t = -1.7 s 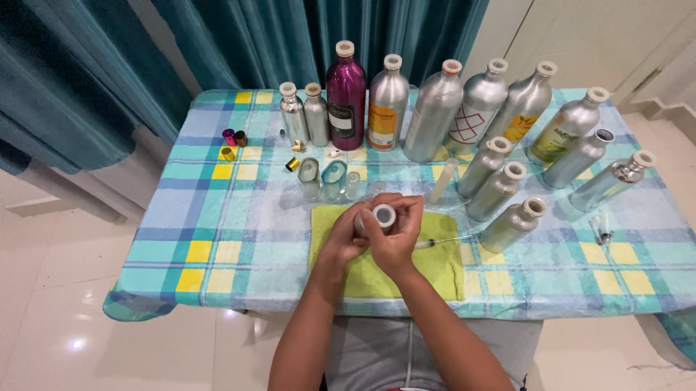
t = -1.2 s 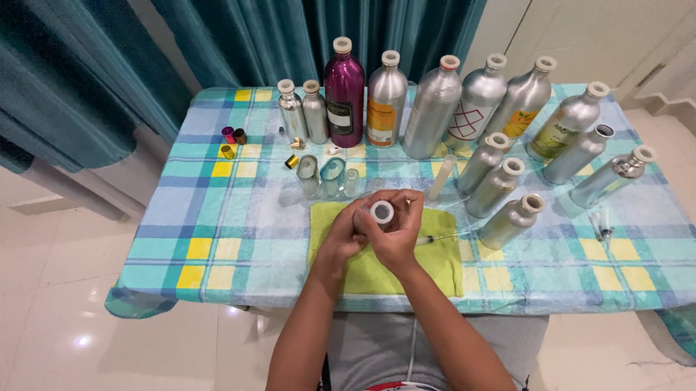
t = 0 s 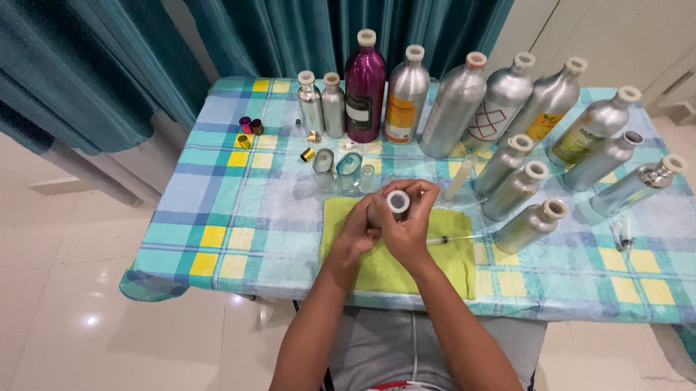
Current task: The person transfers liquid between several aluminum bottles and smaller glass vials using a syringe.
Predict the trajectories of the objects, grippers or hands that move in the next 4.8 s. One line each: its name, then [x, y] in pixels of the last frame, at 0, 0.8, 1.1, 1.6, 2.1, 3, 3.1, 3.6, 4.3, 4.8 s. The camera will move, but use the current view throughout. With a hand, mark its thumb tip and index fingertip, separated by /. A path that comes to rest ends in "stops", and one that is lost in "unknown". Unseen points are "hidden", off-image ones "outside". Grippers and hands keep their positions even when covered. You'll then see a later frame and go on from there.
small aluminum bottle with white stopper: [387, 210] [389, 205] [380, 210] [376, 211] [407, 169] [452, 157] [449, 159] [454, 155] stops
left hand: [385, 191]/[389, 195] [380, 187]/[386, 198] [374, 185]/[382, 194] [368, 187]/[376, 197] [359, 194]/[370, 198] [357, 191]/[366, 201] [356, 191]/[366, 200] [359, 193]/[364, 203] [390, 197]/[388, 185] [397, 194]/[401, 189]
right hand: [377, 196]/[409, 191] [379, 195]/[411, 193] [381, 206]/[385, 188] [368, 207]/[383, 186] [409, 148]/[423, 132] [452, 136]/[459, 125] [451, 135]/[462, 119] [441, 206]/[442, 206] [417, 228]/[414, 230] [412, 231]/[411, 231]

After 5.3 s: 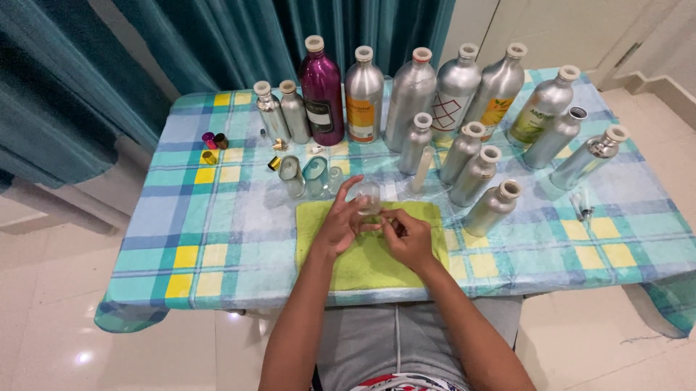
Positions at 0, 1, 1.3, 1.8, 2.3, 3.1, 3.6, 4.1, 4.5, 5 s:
small clear glass vial: [367, 200] [346, 211] [357, 216] [361, 219] stops
clear plastic measuring cylinder: [422, 171] [422, 171] [423, 169] [425, 172] [387, 194] [388, 195] [393, 194] stops
left hand: [366, 200]/[361, 177] [342, 188]/[358, 189] [351, 193]/[365, 196] [351, 192]/[369, 204] [349, 187]/[370, 203] [353, 189]/[366, 208] [352, 191]/[365, 207] [347, 191]/[365, 206] stops
right hand: [385, 217]/[382, 218] [420, 178]/[442, 177] [414, 175]/[444, 157] [413, 178]/[437, 165] [385, 201]/[385, 187] [396, 195]/[384, 190] stops

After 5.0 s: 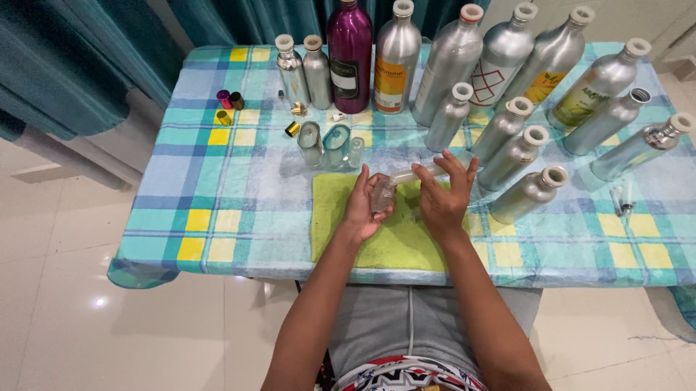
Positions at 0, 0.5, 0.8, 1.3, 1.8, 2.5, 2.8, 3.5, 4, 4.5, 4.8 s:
left hand: [364, 164]/[388, 183] [363, 164]/[390, 183] [362, 165]/[389, 184] [363, 165]/[390, 183] [363, 165]/[389, 184] [364, 166]/[389, 184] [365, 166]/[389, 184] [368, 166]/[389, 183] [384, 190]/[388, 175] [401, 201]/[396, 171] [398, 197]/[395, 170]
right hand: [424, 172]/[414, 166] [426, 172]/[415, 165] [428, 171]/[417, 166] [427, 172]/[417, 166] [427, 170]/[416, 166] [425, 169]/[415, 166] [428, 172]/[415, 168] [429, 172]/[415, 169] [422, 173]/[415, 168] [424, 172]/[433, 160] [424, 172]/[437, 161]

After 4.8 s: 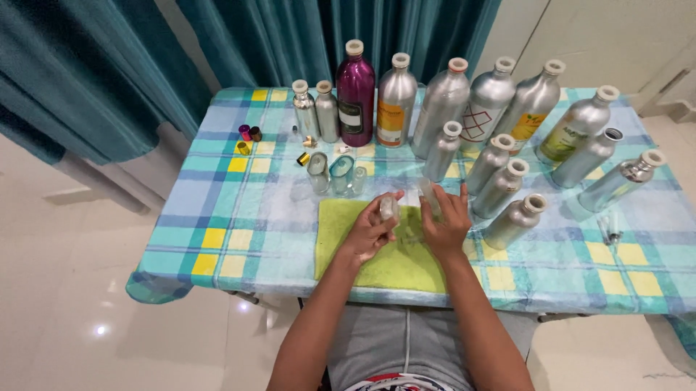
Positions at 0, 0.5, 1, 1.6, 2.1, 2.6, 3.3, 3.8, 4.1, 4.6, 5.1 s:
small clear glass vial: [388, 210] [387, 192] stops
small clear glass vial: [358, 180] [358, 180] [358, 180] [358, 180] [359, 180] [365, 183] [361, 191] [392, 215] [385, 216] [391, 219] [394, 219]
clear plastic measuring cylinder: [431, 198] [435, 198] [446, 195] [442, 196] [442, 197] [439, 200] [442, 200] [447, 201] [438, 200] [431, 202] [431, 204]
left hand: [398, 219]/[395, 194] [391, 200]/[391, 180] [390, 198]/[394, 173] [345, 202]/[347, 188] [354, 184]/[354, 172] [351, 178]/[363, 176] [350, 186]/[348, 181] [384, 201]/[395, 199] [378, 204]/[395, 202] [388, 204]/[400, 202] [393, 204]/[400, 205]
right hand: [421, 197]/[433, 187] [425, 198]/[438, 187] [437, 196]/[455, 186] [435, 197]/[451, 185] [434, 198]/[449, 186] [435, 200]/[449, 188] [436, 200]/[449, 188] [440, 198]/[459, 185] [435, 200]/[439, 192] [434, 201]/[427, 195] [431, 202]/[422, 198]

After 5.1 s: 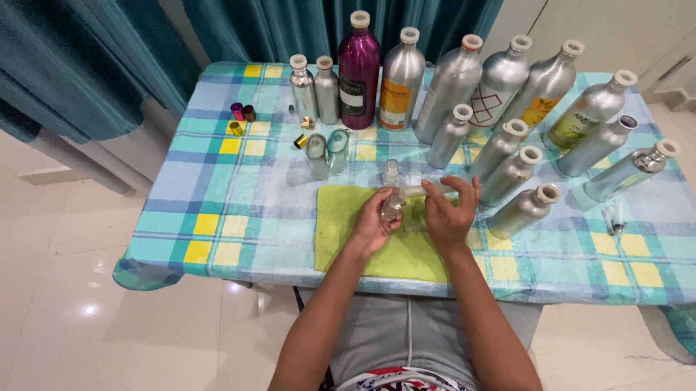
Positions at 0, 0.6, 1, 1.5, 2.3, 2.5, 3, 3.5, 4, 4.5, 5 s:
small clear glass vial: [391, 205] [392, 210] [392, 211] [392, 213] [391, 213] [391, 213] [391, 213] [390, 212] [390, 212] [380, 205] [363, 184]
left hand: [391, 190]/[398, 191] [389, 187]/[399, 196] [386, 187]/[399, 198] [385, 188]/[399, 200] [386, 188]/[400, 206] [386, 189]/[401, 205] [386, 188]/[402, 203] [383, 189]/[399, 203] [382, 189]/[399, 202] [375, 209]/[385, 185] [369, 202]/[363, 170]
right hand: [431, 188]/[423, 184] [429, 188]/[421, 185] [429, 187]/[421, 186] [430, 188]/[421, 186] [428, 187]/[422, 186] [428, 187]/[424, 186] [433, 188]/[423, 185] [423, 188]/[421, 188] [422, 190]/[422, 189] [433, 187]/[439, 176] [432, 193]/[442, 183]

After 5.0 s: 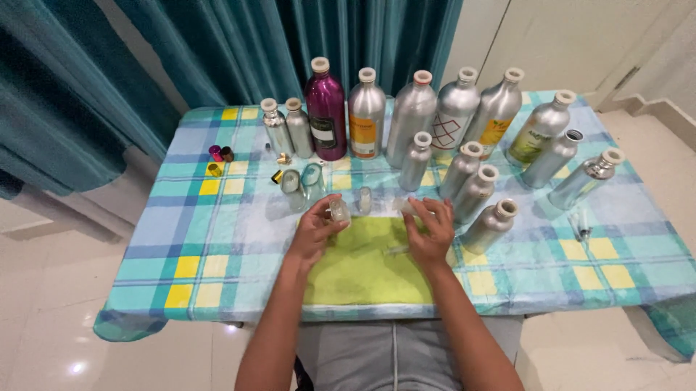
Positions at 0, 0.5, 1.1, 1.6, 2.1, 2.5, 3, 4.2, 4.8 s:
clear plastic measuring cylinder: [413, 212] [418, 205] [430, 200] [415, 195] [414, 188] stops
small aluminum bottle with beige stopper: [488, 227] [488, 227] [488, 227] [488, 227] [488, 227] [488, 229] [487, 231] [362, 232] [361, 231]
left hand: [346, 227]/[338, 196] [347, 214]/[343, 188] [335, 217]/[338, 201] [326, 217]/[322, 206] [327, 215]/[326, 205] [328, 216]/[326, 205] [323, 219]/[323, 207] [346, 219]/[363, 225] [345, 217]/[361, 222]
right hand: [404, 213]/[411, 202] [410, 208]/[424, 197] [421, 204]/[436, 189] [411, 193]/[420, 184] [407, 197]/[423, 177] [445, 201]/[456, 186] [485, 211]/[510, 221] [362, 223]/[357, 210] [356, 220]/[349, 179]

